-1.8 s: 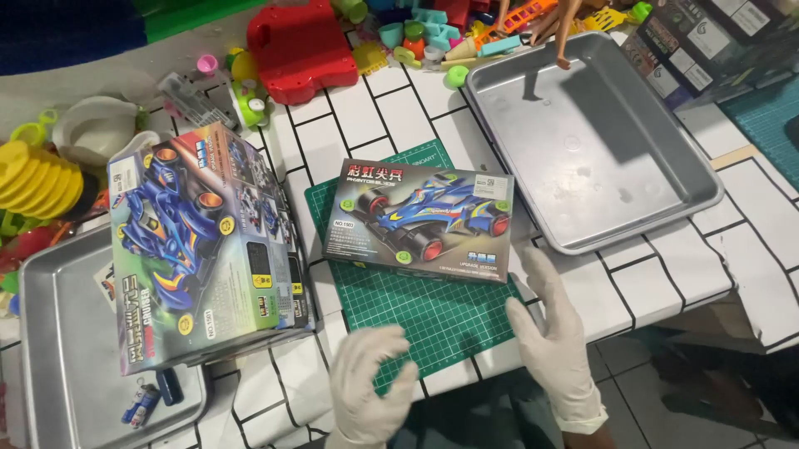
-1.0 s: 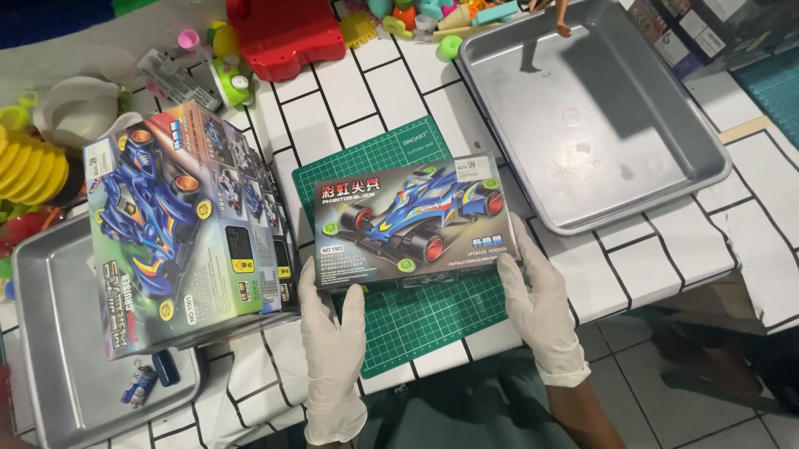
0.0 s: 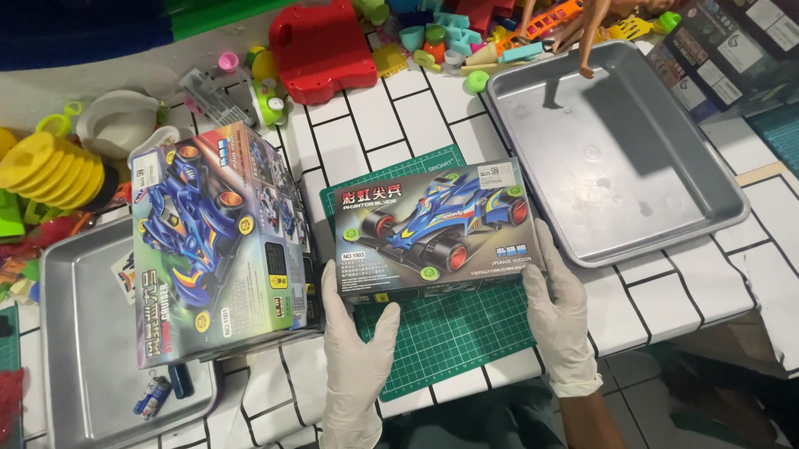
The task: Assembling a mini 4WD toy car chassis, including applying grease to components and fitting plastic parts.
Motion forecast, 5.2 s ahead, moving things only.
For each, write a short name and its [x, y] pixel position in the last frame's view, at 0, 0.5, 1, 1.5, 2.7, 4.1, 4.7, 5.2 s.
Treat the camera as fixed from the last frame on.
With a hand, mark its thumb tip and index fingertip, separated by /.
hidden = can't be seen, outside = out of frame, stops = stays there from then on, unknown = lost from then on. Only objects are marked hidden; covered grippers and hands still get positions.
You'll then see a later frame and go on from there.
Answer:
printed toy car box lid: [432, 228] [490, 264] [439, 367] [427, 397] [448, 339] [443, 313] [444, 316] [452, 314]
gray cardboard box base: hidden [427, 225] [427, 225] [426, 238] [539, 241] [432, 305] [435, 310] [447, 310]
car sticker sheet: hidden hidden [369, 270] [369, 270] [450, 268] [391, 350] [391, 350] [385, 341]
black car chassis: hidden [408, 220] [408, 220] [408, 220] [503, 211] [406, 296] [406, 296] [411, 288]
blue car body shell: hidden hidden [426, 257] [426, 257] [526, 267] [443, 330] [443, 330] [451, 332]
left hand: [392, 305]/[330, 263] [392, 396]/[320, 328] [362, 440]/[322, 352] [334, 443]/[323, 374] [366, 350]/[352, 314] [366, 352]/[339, 320] [362, 360]/[333, 323] [310, 334]/[330, 314]
right hand: [527, 268]/[540, 223] [561, 283]/[584, 253] [578, 324]/[558, 309] [506, 249]/[522, 241] [672, 289]/[659, 277] [554, 316]/[547, 261] [549, 301]/[548, 262] [557, 307]/[535, 290]

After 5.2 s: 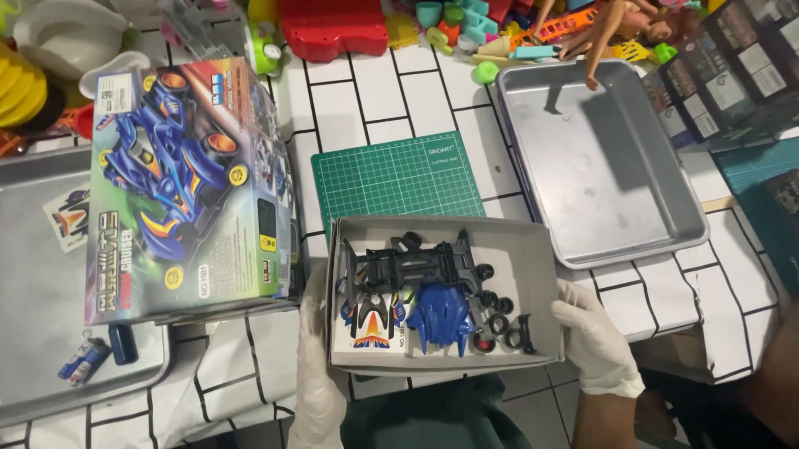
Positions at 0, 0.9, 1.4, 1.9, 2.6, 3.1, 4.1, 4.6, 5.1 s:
printed toy car box lid: [443, 299] [674, 138] [655, 132] [708, 130] [473, 272] [461, 283] [472, 279] [458, 283] [418, 218]
gray cardboard box base: [443, 294] [667, 138] [648, 136] [704, 133] [472, 272] [461, 280] [472, 276] [458, 280] [418, 215]
car sticker sheet: [372, 321] [638, 93] [595, 110] [558, 126] [558, 126] [558, 126] [581, 89] [400, 303] [381, 243]
black car chassis: [407, 268] [626, 128] [553, 162] stops
blue car body shell: [441, 317] [654, 141] [590, 157] stops
left hand: [294, 305]/[312, 287] [423, 377]/[402, 304] [421, 368]/[403, 301] [420, 364]/[402, 301] [418, 361]/[376, 318] [384, 362]/[360, 324] [396, 351]/[354, 307] [400, 353]/[339, 292] [399, 352]/[315, 301]
right hand: [548, 302]/[524, 285] [658, 234]/[703, 210] [648, 229]/[705, 213] [689, 232]/[731, 217] [576, 285]/[573, 258] [599, 169]/[594, 152] [619, 109]/[608, 96] [486, 249]/[472, 206] [443, 266]/[427, 259]

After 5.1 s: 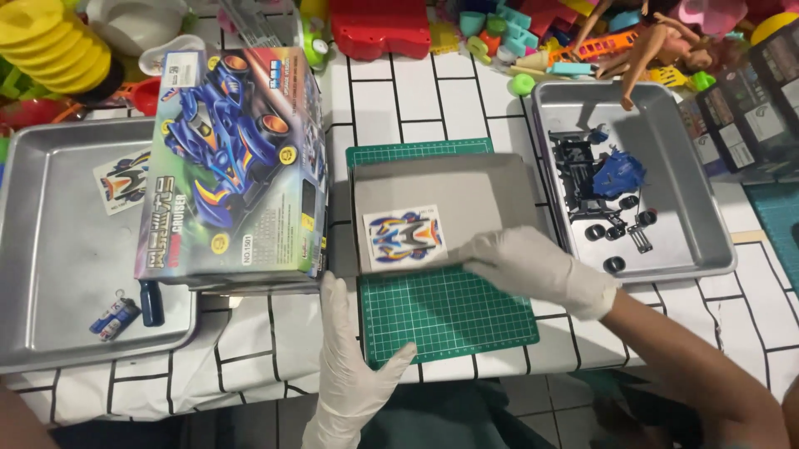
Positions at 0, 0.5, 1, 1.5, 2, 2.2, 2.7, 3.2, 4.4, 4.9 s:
printed toy car box lid: [447, 215] [428, 116] [419, 95] [412, 94] stops
gray cardboard box base: [447, 212] [428, 112] [419, 91] [412, 90] stops
car sticker sheet: [406, 237] [395, 141] [377, 110] stops
left hand: [412, 345]/[339, 285] [415, 339]/[373, 284] [413, 340]/[377, 288] [422, 357]/[375, 294] [421, 360]/[379, 295] [418, 366]/[379, 298] [410, 359]/[374, 297] stops
right hand: [462, 267]/[446, 259] [433, 202]/[428, 185] [415, 179]/[403, 153] [469, 240]/[483, 200] [500, 243]/[508, 210] [497, 182]/[499, 163] [477, 137]/[481, 102] [498, 241]/[504, 217] [617, 177]/[619, 160] [637, 190]/[631, 185]

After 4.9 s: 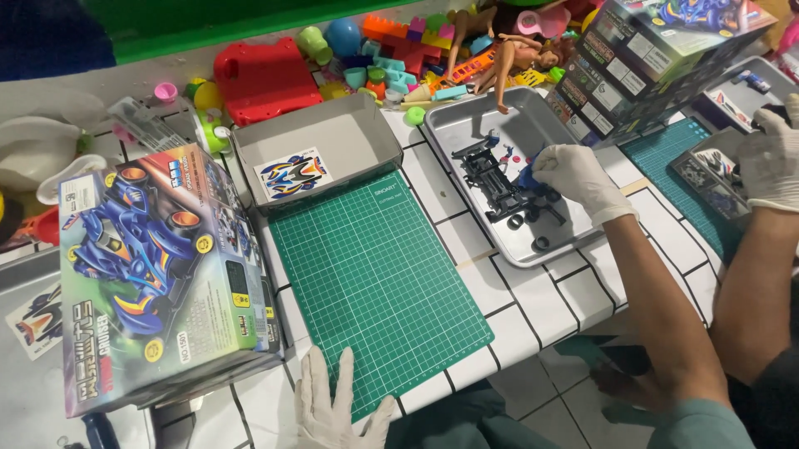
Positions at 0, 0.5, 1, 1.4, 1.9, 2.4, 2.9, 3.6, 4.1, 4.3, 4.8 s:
black car chassis: [489, 178] [489, 178] [489, 178] [489, 178] [489, 185] [489, 184] [496, 147] [381, 281] [389, 300] [390, 295] [383, 303]
blue car body shell: [532, 176] [534, 169] [528, 171] [536, 159] stops
left hand: [391, 397]/[345, 348] [391, 398]/[345, 349] [391, 396]/[344, 348] [390, 393]/[345, 346] [391, 396]/[345, 347] [391, 394]/[346, 348] [392, 396]/[348, 349] [402, 402]/[354, 351] [396, 376]/[362, 339] [405, 372]/[377, 346] [385, 364]/[379, 364]
right hand: [539, 176]/[534, 174] [544, 180]/[528, 173] [549, 173]/[531, 164] [525, 179]/[510, 163] [508, 223]/[494, 172] [505, 221]/[486, 199] [517, 159]/[511, 169] [408, 328]/[392, 309] [415, 301]/[399, 291] [399, 324]/[387, 313] [399, 332]/[380, 334]

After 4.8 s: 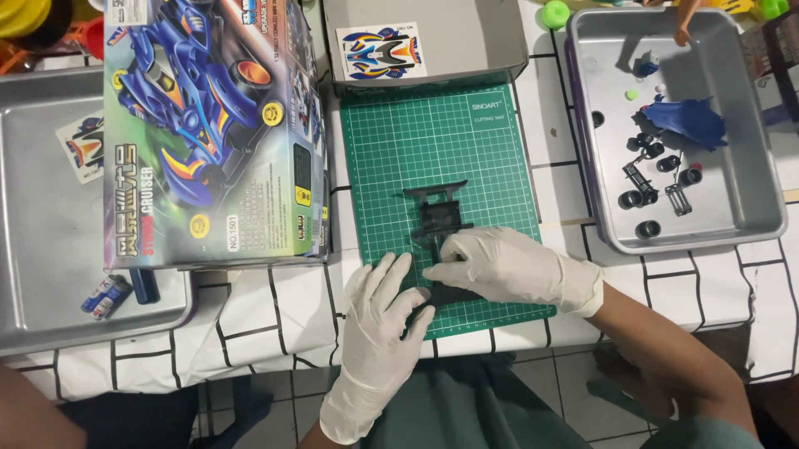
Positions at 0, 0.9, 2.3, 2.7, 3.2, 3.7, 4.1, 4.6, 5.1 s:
black car chassis: [441, 237] [424, 251] [426, 259] stops
small metal contact: hidden [421, 287] [420, 235] hidden hidden hidden hidden [422, 228] [422, 228]
left hand: [427, 304]/[421, 302] [409, 317]/[406, 311] [451, 313]/[394, 233] [451, 313]/[396, 233] [451, 312]/[395, 233] [452, 315]/[395, 233] [453, 331]/[403, 234] [447, 318]/[404, 235] [443, 316]/[400, 235]
right hand: [448, 273]/[429, 269] [428, 289]/[414, 285] [429, 240]/[426, 217] [418, 249]/[422, 221] [419, 245]/[412, 210] [423, 243]/[415, 208] [428, 242]/[413, 213] [558, 174]/[547, 150] [704, 145]/[682, 133]

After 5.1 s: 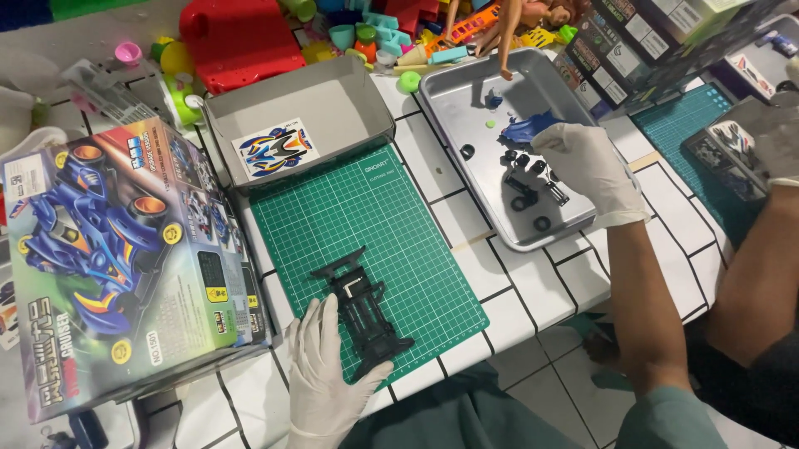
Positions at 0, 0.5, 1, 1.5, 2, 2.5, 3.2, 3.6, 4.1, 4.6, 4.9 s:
right hand: [550, 152]/[532, 148] [530, 145]/[518, 135] [447, 205]/[435, 183] [400, 258]/[375, 236] [393, 267]/[371, 244] [367, 290]/[334, 265] [358, 284]/[335, 266] [354, 289]/[336, 275] [366, 289]/[334, 278] [365, 298]/[334, 281] [363, 293]/[331, 275]

